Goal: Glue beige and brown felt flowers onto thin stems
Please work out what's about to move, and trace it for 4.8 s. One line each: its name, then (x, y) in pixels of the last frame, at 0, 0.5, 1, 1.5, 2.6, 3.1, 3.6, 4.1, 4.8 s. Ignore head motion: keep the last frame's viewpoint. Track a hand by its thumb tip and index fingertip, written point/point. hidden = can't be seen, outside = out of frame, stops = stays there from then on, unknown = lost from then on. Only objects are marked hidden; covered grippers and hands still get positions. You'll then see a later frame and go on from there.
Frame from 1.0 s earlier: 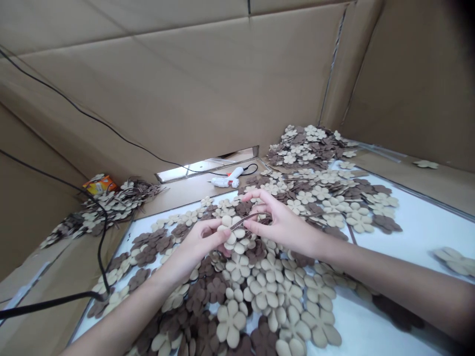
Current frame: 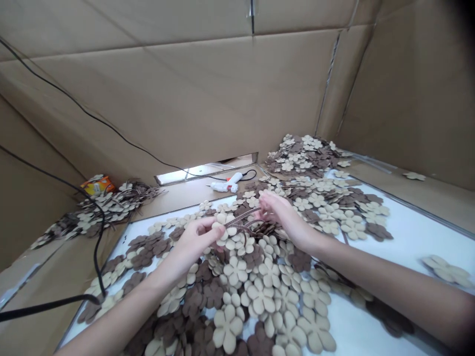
beige felt flower with brown stem: (224, 227) (208, 214) (209, 215) (210, 215) (213, 218) stops
left hand: (229, 225)/(226, 238) (211, 213)/(207, 225) (212, 214)/(214, 224) (216, 216)/(212, 227) (220, 219)/(217, 230) (219, 218)/(217, 230) (218, 220)/(214, 232) stops
right hand: (261, 194)/(262, 208) (261, 197)/(264, 200) (261, 197)/(257, 198) (259, 199)/(255, 199) (256, 206)/(253, 209) (260, 201)/(247, 209) (252, 215)/(252, 210) (253, 210)/(251, 216) (264, 193)/(264, 208)

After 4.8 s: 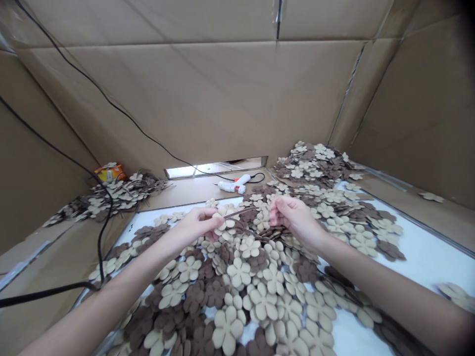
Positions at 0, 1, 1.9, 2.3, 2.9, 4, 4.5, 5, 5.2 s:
left hand: (230, 220)/(219, 230) (228, 220)/(220, 231) (227, 219)/(220, 230) (227, 219)/(221, 231) (227, 220)/(222, 231) (227, 222)/(223, 232) (230, 218)/(227, 229) (229, 223)/(224, 229) (226, 219)/(225, 222)
right hand: (277, 197)/(273, 212) (278, 194)/(278, 213) (267, 210)/(263, 202) (262, 215)/(268, 206) (261, 218)/(266, 199) (275, 201)/(275, 207) (267, 209)/(262, 208) stops

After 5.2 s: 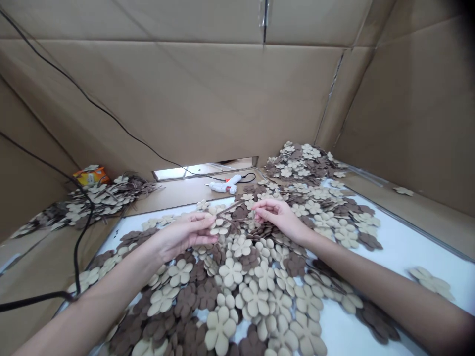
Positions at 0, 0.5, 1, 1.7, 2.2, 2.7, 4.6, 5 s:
beige felt flower with brown stem: (217, 219) (209, 207) (211, 208) (230, 230) (229, 234) (199, 236) hidden hidden
left hand: (217, 220)/(216, 223) (204, 212)/(207, 209) (211, 208)/(213, 213) (226, 219)/(232, 236) (235, 227)/(226, 245) (206, 223)/(201, 235) (313, 196)/(339, 176) (336, 265)/(298, 223)
right hand: (257, 210)/(253, 210) (284, 188)/(283, 184) (267, 204)/(263, 207) (238, 229)/(239, 230) (237, 232)/(236, 232) (278, 211)/(270, 206) outside/(333, 235) outside/(251, 294)

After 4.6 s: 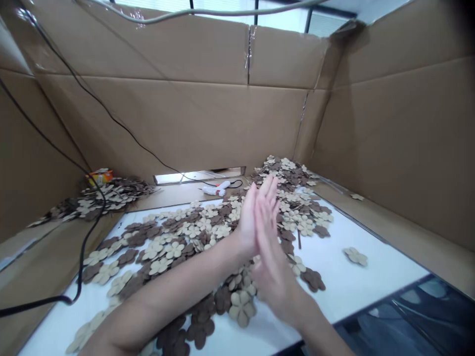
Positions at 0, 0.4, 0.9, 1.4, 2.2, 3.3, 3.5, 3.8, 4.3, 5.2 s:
white hot glue gun: (216, 190) (216, 190) (216, 190) (216, 190) (216, 190) (216, 191) (216, 191) (221, 188) (224, 204) (225, 206)
left hand: (260, 185)/(280, 176) (277, 230)/(257, 207) unknown
right hand: (260, 250)/(262, 202) (225, 271)/(217, 232) unknown

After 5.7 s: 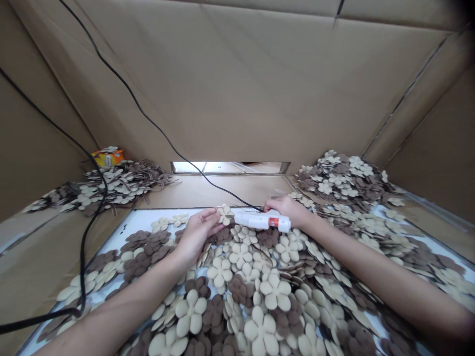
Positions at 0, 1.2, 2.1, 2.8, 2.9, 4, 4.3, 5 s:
white hot glue gun: (262, 220) (261, 219) (261, 219) (263, 205) (271, 213) (253, 199) (261, 204) (261, 204)
beige felt flower: (225, 214) (225, 214) (225, 214) (227, 217) (226, 215) (221, 229) (250, 257) (260, 288)
left hand: (223, 213)/(226, 210) (223, 214)/(222, 210) (222, 213)/(223, 209) (225, 214)/(224, 209) (223, 213)/(221, 207) (210, 235)/(212, 231) (242, 266)/(242, 251) (255, 307)/(256, 278)
right hand: (267, 217)/(266, 214) (268, 218)/(266, 213) (267, 220)/(260, 213) (272, 217)/(274, 215) (278, 217)/(277, 213) (279, 201)/(265, 199) (326, 253)/(308, 251) (272, 256)/(271, 256)

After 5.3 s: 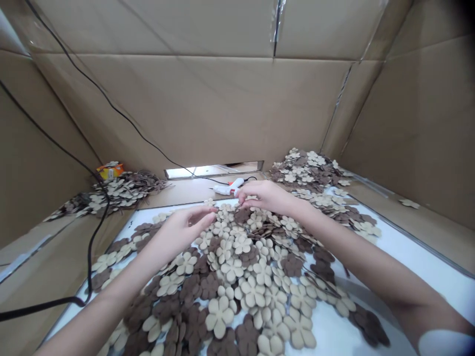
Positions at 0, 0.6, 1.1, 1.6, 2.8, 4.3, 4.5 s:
thin brown stem: (238, 206) (223, 224) (226, 212) (225, 222) (230, 226) (219, 223) (220, 223)
left hand: (218, 220)/(220, 212) (230, 214)/(235, 224) (234, 216)/(231, 230) (229, 227)/(230, 239) (229, 228)/(229, 232) (232, 225)/(231, 239) (231, 230)/(230, 234)
right hand: (240, 208)/(241, 206) (224, 211)/(228, 211) (227, 200)/(225, 205) (225, 214)/(244, 222) (226, 205)/(243, 223) (223, 212)/(234, 220) (224, 216)/(232, 221)

